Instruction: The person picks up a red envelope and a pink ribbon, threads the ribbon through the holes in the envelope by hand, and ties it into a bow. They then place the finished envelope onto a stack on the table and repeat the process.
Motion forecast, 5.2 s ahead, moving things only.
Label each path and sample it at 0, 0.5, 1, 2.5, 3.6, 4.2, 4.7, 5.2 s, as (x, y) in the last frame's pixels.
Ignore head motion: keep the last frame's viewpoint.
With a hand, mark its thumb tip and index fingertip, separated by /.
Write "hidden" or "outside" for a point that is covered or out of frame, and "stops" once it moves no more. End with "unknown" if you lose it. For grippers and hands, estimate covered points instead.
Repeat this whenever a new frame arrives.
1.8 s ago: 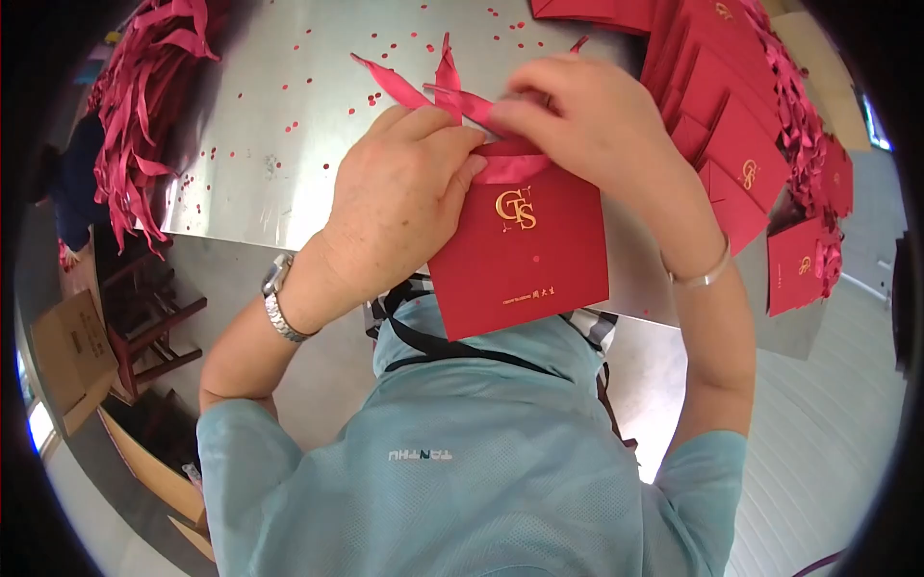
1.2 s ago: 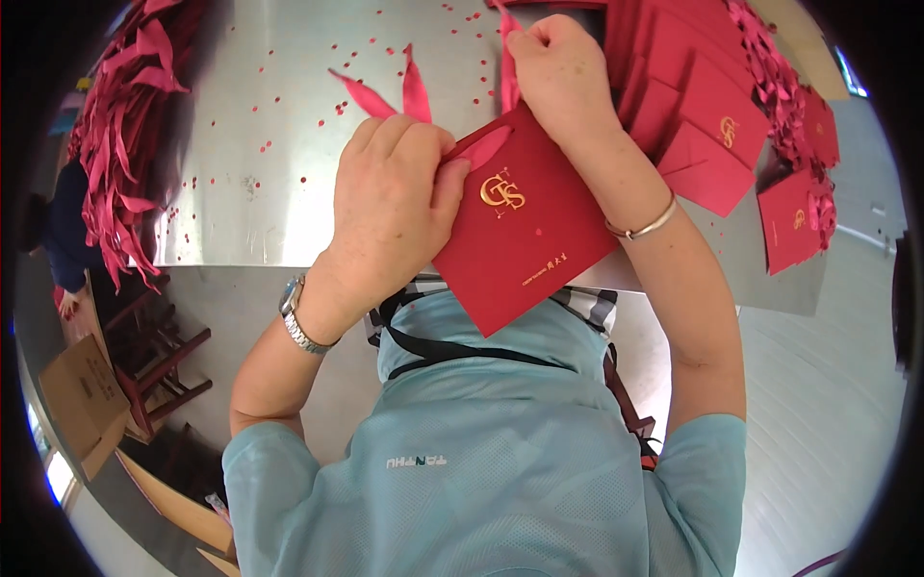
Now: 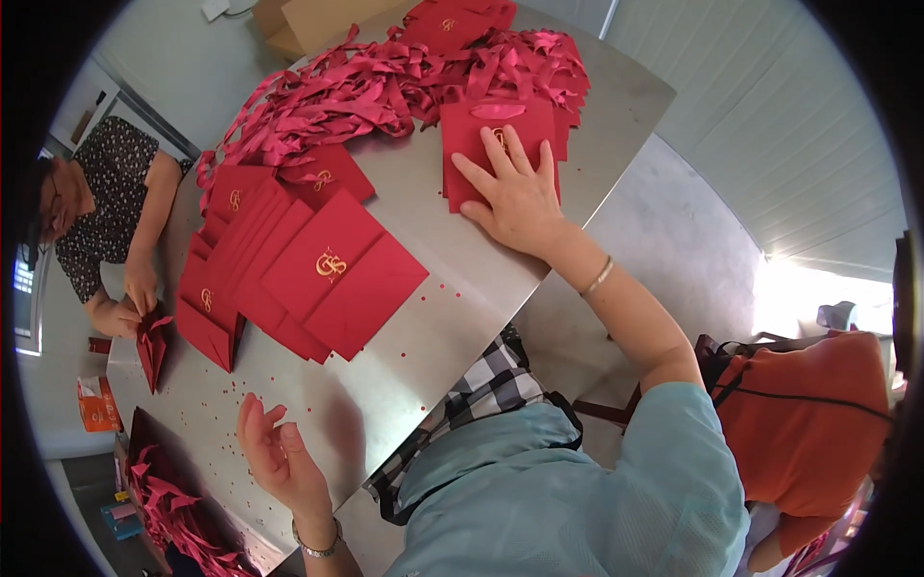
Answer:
red paper gift bag with gold logo: (500, 151) (527, 96) (540, 94) stops
red paper gift bag with gold logo: (346, 274) (346, 274) (346, 274) (322, 390) (322, 431) (332, 444) stops
stack of red gift bags with ribbon handles: (517, 149) (534, 99) stops
pink satin ribbon: hidden hidden hidden (408, 231) (291, 327) (287, 359) (283, 359) (270, 343)
pink satin ribbon: (498, 110) (531, 66) (530, 59) (530, 59) hidden hidden hidden hidden
left hand: (283, 425)/(255, 401) (280, 434)/(271, 414) (293, 388)/(282, 362) (283, 400)/(265, 389) (287, 407)/(281, 390) (292, 415)/(297, 399) (295, 415)/(297, 398) (283, 412)/(282, 393)
right hand: (469, 207)/(459, 156) (501, 134)/(497, 100) (476, 127)/(466, 92) (433, 235)/(429, 218) (295, 380)/(290, 379) (300, 404)/(304, 403) (299, 403)/(304, 400) (290, 397)/(282, 380)

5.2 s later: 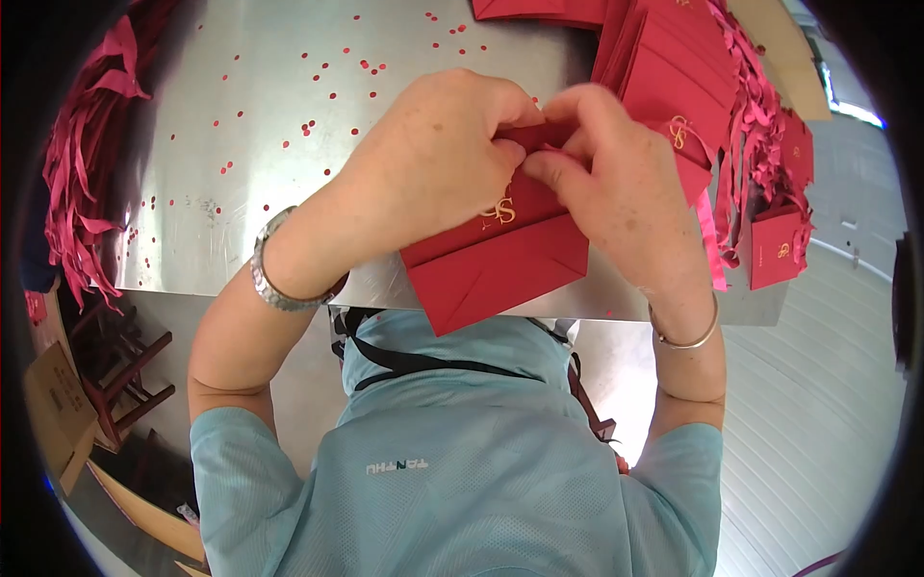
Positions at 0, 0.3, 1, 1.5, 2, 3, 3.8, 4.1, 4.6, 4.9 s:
red paper gift bag with gold logo: (494, 234) (486, 241) (475, 255) (479, 261) (465, 252) (459, 275) (450, 291) (444, 286) (452, 285) (470, 278)
pink satin ribbon: (664, 130) (642, 142) (539, 187) (575, 217) (549, 203) (514, 193) (509, 199) (449, 188) (531, 205) (545, 204)
left hand: (504, 140)/(521, 124) (518, 139)/(545, 146) (404, 75)/(406, 77) (405, 200)/(410, 175) (381, 205)/(388, 174) (398, 224)/(395, 199) (389, 236)/(396, 222) (392, 229)/(400, 214) (397, 207)/(400, 217) (402, 244)/(417, 232)
right hand: (548, 149)/(572, 131) (531, 178)/(566, 147) (536, 203)/(552, 165) (589, 236)/(594, 177) (656, 256)/(662, 238) (446, 267)/(451, 232) (434, 245)/(443, 240) (430, 231)/(433, 202) (415, 245)/(438, 222) (414, 257)/(441, 233)

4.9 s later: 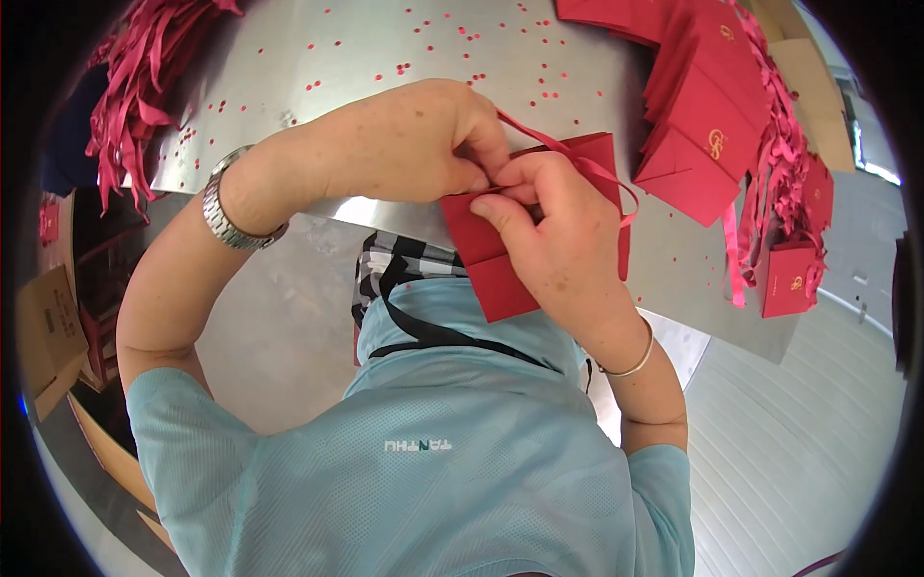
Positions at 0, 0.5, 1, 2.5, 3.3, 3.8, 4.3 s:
red paper gift bag with gold logo: (527, 231) (528, 209) (532, 207) (500, 198) (506, 190) (539, 205) (546, 217)
pink satin ribbon: (603, 173) (558, 239) (554, 236) (485, 176) (506, 142) (541, 144) (544, 169)
left hand: (469, 188)/(484, 181) (443, 162)/(461, 160) (442, 164)/(459, 162) (355, 95)/(362, 90) (354, 84)/(354, 72) (515, 122)/(498, 112) (523, 185)/(512, 134)
right hand: (477, 202)/(508, 183) (596, 254)/(592, 224) (584, 199)/(585, 184) (517, 219)/(518, 160) (516, 157)/(517, 150) (606, 144)/(609, 93) (513, 107)/(519, 111)

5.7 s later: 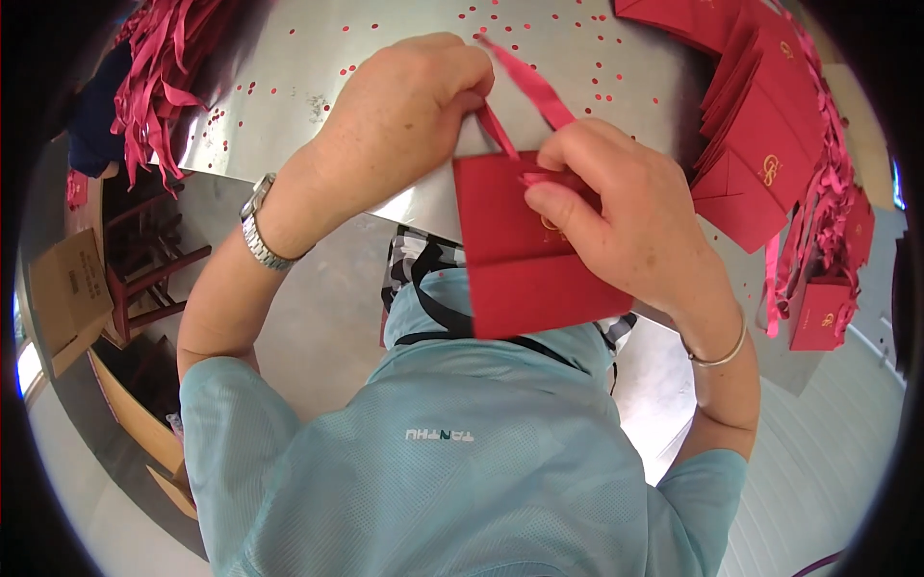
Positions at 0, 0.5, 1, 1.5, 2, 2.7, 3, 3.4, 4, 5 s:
red paper gift bag with gold logo: (537, 245) (583, 237) (559, 222) (558, 156) (589, 157) (566, 167) (561, 197) (557, 202) (562, 207) (569, 219)
pink satin ribbon: (534, 176) (567, 162) (515, 145) (391, 22) (510, 22) (542, 12) (567, 40) (570, 48) (573, 49) (557, 39)
pink satin ribbon: hidden hidden (792, 283) (772, 236) (766, 264) (781, 286) (731, 271) (721, 257) (594, 131) (602, 138)
left hand: (468, 94)/(471, 92) (532, 157)/(537, 132) (500, 157)/(491, 140) (447, 72)/(481, 55) (479, 85)/(490, 60) (555, 103)/(537, 61) (553, 123)/(558, 103) (557, 132)/(573, 125) (564, 135)/(577, 114) (555, 129)/(583, 134)
right hand: (534, 190)/(554, 185) (661, 228)/(669, 197) (673, 250)/(687, 224) (774, 254)/(776, 247) (781, 193)/(779, 186) (838, 244)/(839, 230) (619, 165)/(623, 147) (596, 149)/(606, 150) (603, 135)/(614, 149) (582, 151)/(615, 125)

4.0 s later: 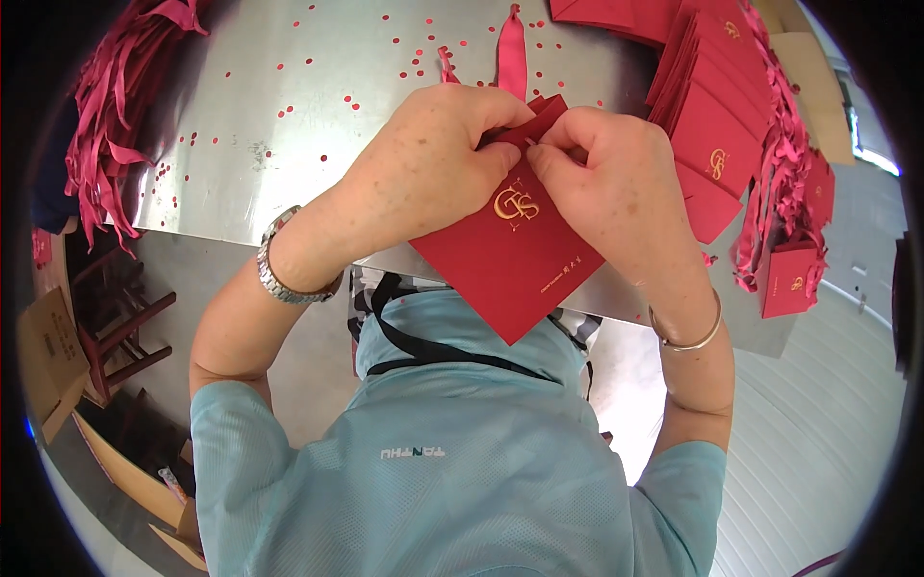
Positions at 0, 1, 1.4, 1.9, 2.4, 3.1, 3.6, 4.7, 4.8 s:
red paper gift bag with gold logo: (513, 224) (520, 235) (512, 205) (508, 207) (515, 204) (524, 201) (536, 204) (525, 216) (540, 190)
pink satin ribbon: (511, 58) (494, 51) (495, 35) (485, 55) (485, 55) (485, 55) (530, 55) (497, 72) (513, 65)
pink satin ribbon: (537, 144) (546, 150) (556, 166) (544, 160) (567, 190) (620, 233) (605, 248) (536, 139) (557, 130)
left hand: (507, 150)/(519, 126) (498, 146)/(526, 147) (480, 103)/(505, 99) (328, 64)/(343, 51) (436, 214)/(419, 179) (438, 183)/(429, 156) (437, 179)/(435, 152) (437, 201)/(449, 188) (442, 193)/(458, 182)
right hand: (547, 146)/(559, 158) (527, 165)/(559, 135) (552, 185)/(561, 148) (549, 183)/(554, 167) (600, 234)/(596, 183) (651, 348)/(672, 307) (681, 332)/(667, 310) (482, 214)/(500, 226) (483, 206)/(504, 218)

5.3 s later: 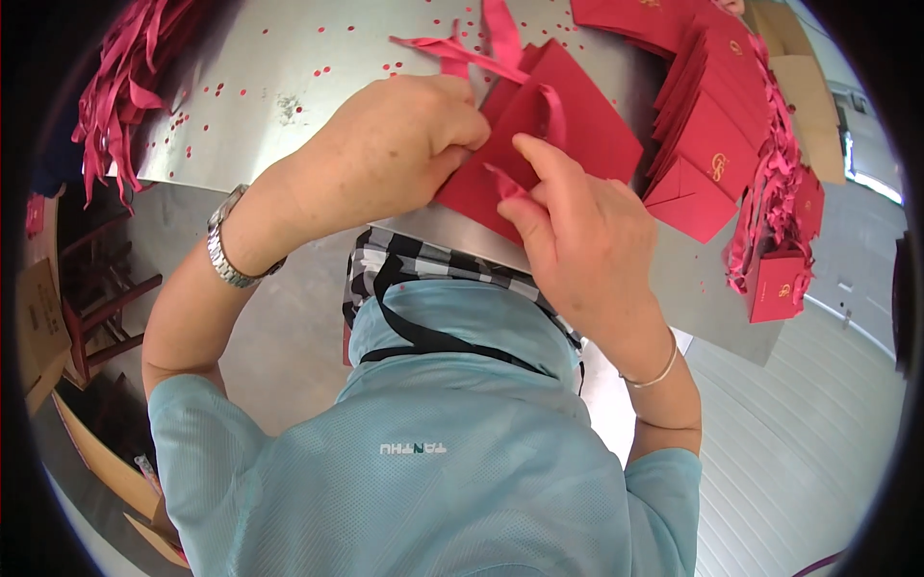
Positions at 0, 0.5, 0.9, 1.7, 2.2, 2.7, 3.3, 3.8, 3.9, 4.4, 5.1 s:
red paper gift bag with gold logo: (546, 151) (561, 162) (551, 149) (541, 139) (542, 142) (543, 147) (554, 148) (803, 310) (826, 289) (763, 289) (786, 305)
pink satin ribbon: (501, 32) (501, 32) (501, 32) (501, 32) (501, 32) (501, 32) (525, 17) (850, 180) hidden hidden hidden
pink satin ribbon: (553, 123) (546, 201) (565, 144) (501, 118) (482, 113) (482, 113) (445, 93) (782, 188) (837, 241) (796, 300) (796, 300)
left hand: (447, 145)/(465, 141) (436, 141)/(451, 138) (430, 141)/(447, 136) (307, 43)/(325, 18) outside (441, 31)/(456, 33) (398, 146)/(381, 121) (554, 115)/outside (598, 130)/(625, 31) (599, 143)/(619, 110) (658, 132)/(681, 91)
right hand: (509, 204)/(523, 187) (550, 150)/(563, 174) (568, 154)/(573, 164) (571, 154)/(571, 157) (565, 159)/(567, 157) (560, 161)/(567, 159) (519, 149)/(527, 137) (763, 252)/(783, 234) (799, 298)/(807, 293) (751, 313)/(760, 319) (737, 301)/(738, 298)

